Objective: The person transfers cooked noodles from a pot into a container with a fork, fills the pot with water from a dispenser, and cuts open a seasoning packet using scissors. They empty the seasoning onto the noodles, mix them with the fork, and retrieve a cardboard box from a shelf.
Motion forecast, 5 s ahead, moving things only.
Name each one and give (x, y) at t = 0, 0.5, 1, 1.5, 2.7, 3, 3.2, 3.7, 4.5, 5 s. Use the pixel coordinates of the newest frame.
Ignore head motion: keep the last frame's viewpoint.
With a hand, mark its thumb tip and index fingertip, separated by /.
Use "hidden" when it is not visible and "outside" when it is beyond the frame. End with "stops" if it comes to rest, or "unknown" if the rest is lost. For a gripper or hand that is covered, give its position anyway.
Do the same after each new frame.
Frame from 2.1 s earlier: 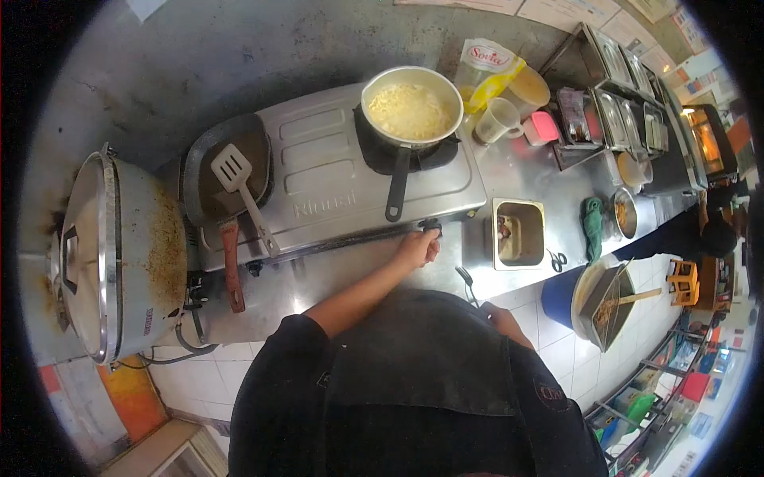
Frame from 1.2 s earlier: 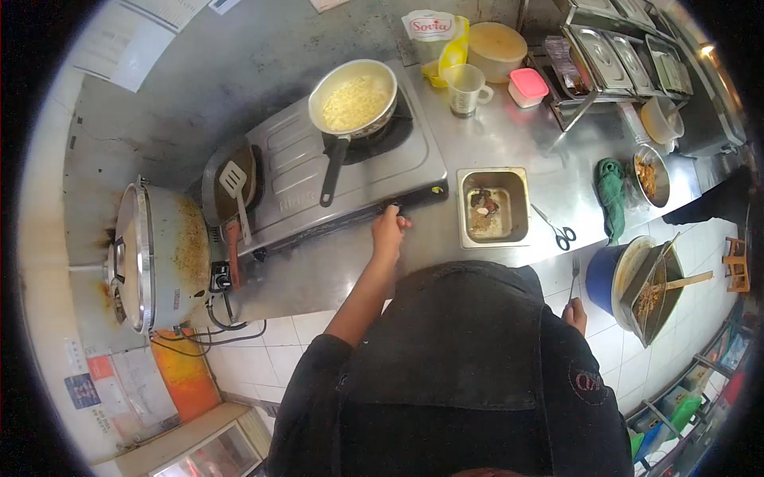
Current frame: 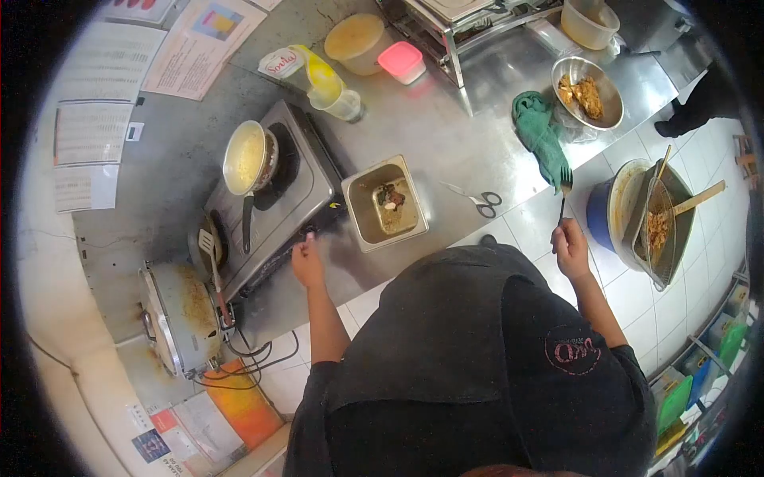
metal saucepan with black handle: (250, 159) (249, 157) (263, 160) (276, 167) (287, 173) (291, 172) stops
metal fork: (563, 198) (478, 162) (284, 180) (277, 173) (263, 174) (289, 158) (303, 161) (294, 187) (287, 167) (288, 162)
cooked yellow noodles: (247, 160) (249, 159) (263, 166) (271, 175) (287, 188) (299, 177) (303, 177) (289, 188) (286, 177) (285, 173)
left hand: (312, 236)/(304, 244) (235, 216)/(251, 221) (245, 229)/(258, 240) (246, 243)/(260, 249) (267, 255)/(282, 266) (279, 257)/(289, 262) (281, 259)/(291, 264) (278, 261)/(294, 266) (275, 262)/(289, 271) (283, 260)/(293, 273)
right hand: (559, 229)/(557, 233) (503, 197)/(498, 189) (315, 177)/(317, 168) (302, 179)/(311, 173) (268, 156)/(272, 147) (293, 140)/(305, 133) (300, 138)/(316, 143) (300, 169)/(304, 174) (298, 147)/(301, 153) (301, 145)/(303, 151)

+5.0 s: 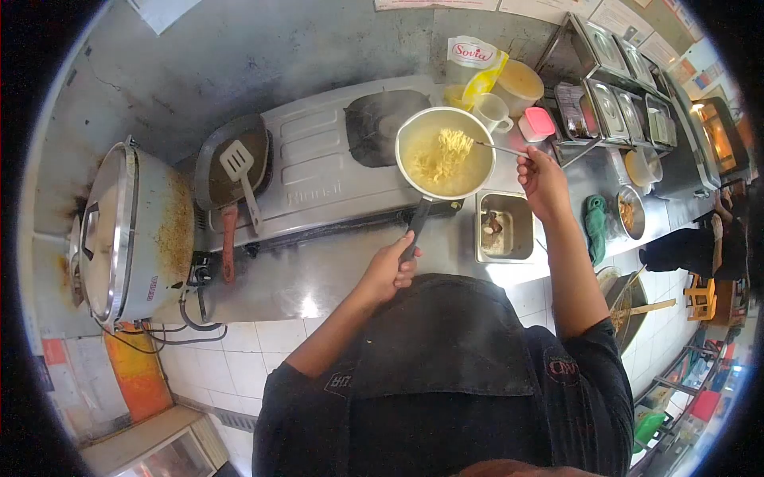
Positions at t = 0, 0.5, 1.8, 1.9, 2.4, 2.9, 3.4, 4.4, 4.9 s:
metal saucepan with black handle: (445, 154) (450, 161) (482, 181) (480, 183) (469, 188) (470, 188) (475, 189) (472, 184) (469, 184)
metal fork: (494, 147) (510, 140) (634, 149) (643, 156) (606, 217) (563, 217) (506, 197) (493, 222) (490, 209)
cooked yellow noodles: (451, 148) (462, 141) (568, 132) (580, 137) (554, 204) (504, 235) stops
left hand: (407, 234)/(415, 255) (421, 243)/(414, 263) (430, 259)/(415, 280) (428, 259)/(414, 281) (416, 264)/(403, 284) (415, 261)/(406, 282) (423, 261)/(412, 284) (408, 249)/(414, 278) (405, 251)/(413, 276)
right hand: (533, 148)/(522, 151) (551, 144)/(538, 144) (669, 167)/(653, 158) (680, 176)/(665, 166) (641, 228)/(629, 225) (587, 237)/(585, 234) (536, 203)/(528, 203) (525, 220)/(515, 226) (525, 210)/(513, 213)

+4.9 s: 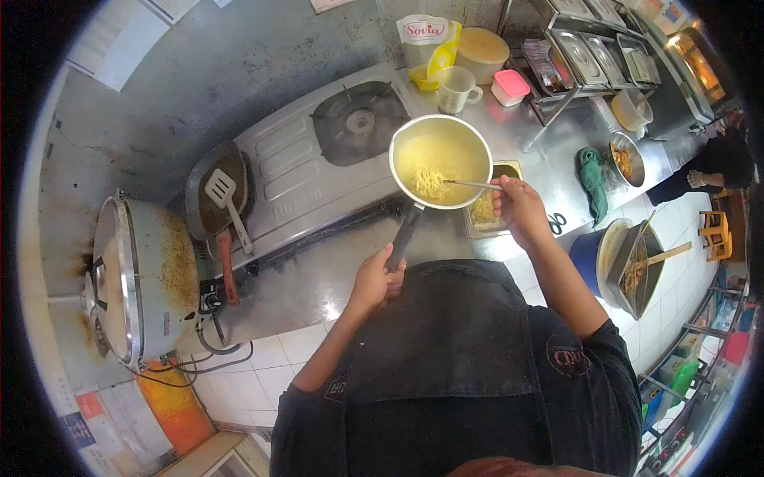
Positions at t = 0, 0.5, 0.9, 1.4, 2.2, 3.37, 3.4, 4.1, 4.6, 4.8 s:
metal fork: (468, 184) (504, 156) (525, 144) (550, 127) (627, 114) (481, 153) (482, 155) (469, 187) (483, 191) (462, 191)
right hand: (506, 178)/(494, 182) (547, 153)/(534, 157) (569, 141)/(556, 145) (596, 127)/(581, 128) (673, 129)/(654, 121) (524, 158)/(518, 157) (518, 157)/(512, 157) (510, 180)/(500, 186) (510, 183)/(501, 186) (500, 186)/(491, 190)

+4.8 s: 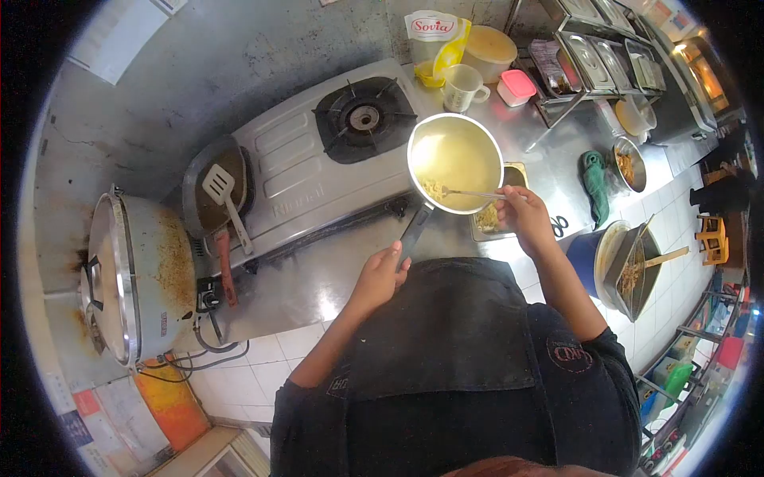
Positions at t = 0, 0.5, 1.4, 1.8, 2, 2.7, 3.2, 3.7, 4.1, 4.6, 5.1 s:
metal fork: (469, 193) (500, 165) (617, 151) (557, 198) (544, 206) (503, 187) (493, 174) (588, 159) (560, 205) (516, 162) (474, 196)
right hand: (508, 189)/(499, 193) (546, 167)/(533, 168) (665, 165)/(649, 158) (595, 201)/(585, 203) (571, 212)/(568, 210) (536, 179)/(527, 184) (538, 169)/(525, 173) (642, 169)/(626, 168) (590, 208)/(580, 212) (546, 177)/(540, 174) (516, 198)/(502, 200)

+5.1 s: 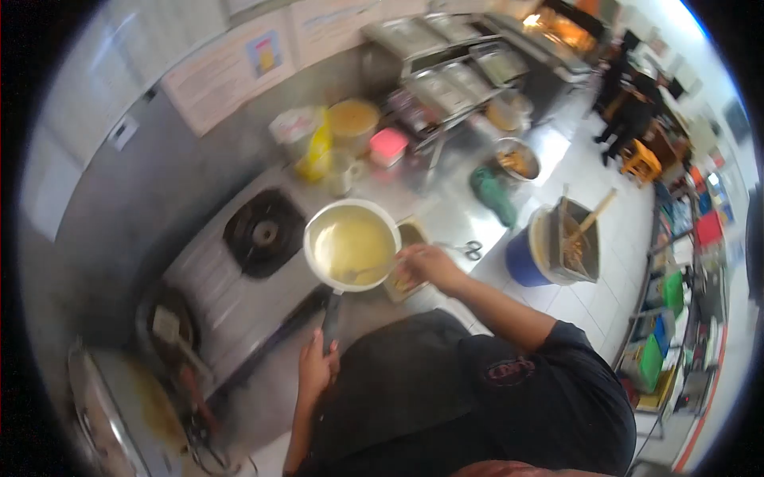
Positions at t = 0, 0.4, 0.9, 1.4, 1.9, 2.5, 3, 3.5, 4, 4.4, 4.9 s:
metal saucepan with black handle: (352, 246) (347, 247) (348, 247) (347, 249) (333, 262) (349, 247) (347, 247) (342, 245) (322, 240) (300, 234) (370, 204)
metal fork: (372, 268) (358, 243) (421, 255) (368, 246) (366, 272) (356, 267) (389, 244) (375, 266) (357, 242) (424, 259) (463, 230)
left hand: (316, 328)/(335, 347) (317, 328)/(334, 347) (315, 330)/(334, 346) (315, 329)/(334, 346) (318, 331)/(338, 350) (320, 331)/(339, 347) (324, 332)/(340, 350) (320, 332)/(339, 348) (300, 329)/(322, 344) (283, 326)/(305, 341) (321, 300)/(338, 321)
right hand: (408, 253)/(398, 260) (432, 214)/(419, 220) (470, 235)/(466, 240) (415, 225)/(412, 227) (415, 232)/(412, 237) (405, 238)/(396, 246) (441, 215)/(432, 222) (411, 242)/(404, 248) (428, 209)/(415, 215) (458, 248)/(456, 248) (478, 243)/(468, 243)

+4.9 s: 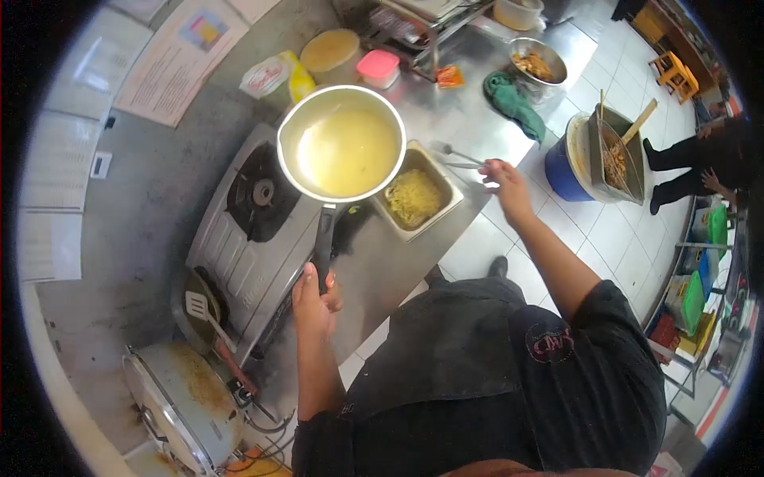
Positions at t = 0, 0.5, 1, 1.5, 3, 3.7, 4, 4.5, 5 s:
metal saucepan with black handle: (341, 143) (616, 167) (704, 196) (732, 186) hidden hidden hidden hidden hidden
metal fork: (462, 155) (574, 192) hidden hidden hidden hidden hidden hidden hidden
left hand: (304, 263)/(328, 282) (563, 242)/(568, 272) (687, 218)/(683, 230) (721, 188)/(718, 189) unknown
right hand: (495, 164)/(485, 164) (626, 279)/(626, 274) (700, 283)/(700, 281) (674, 326)/(670, 330) unknown

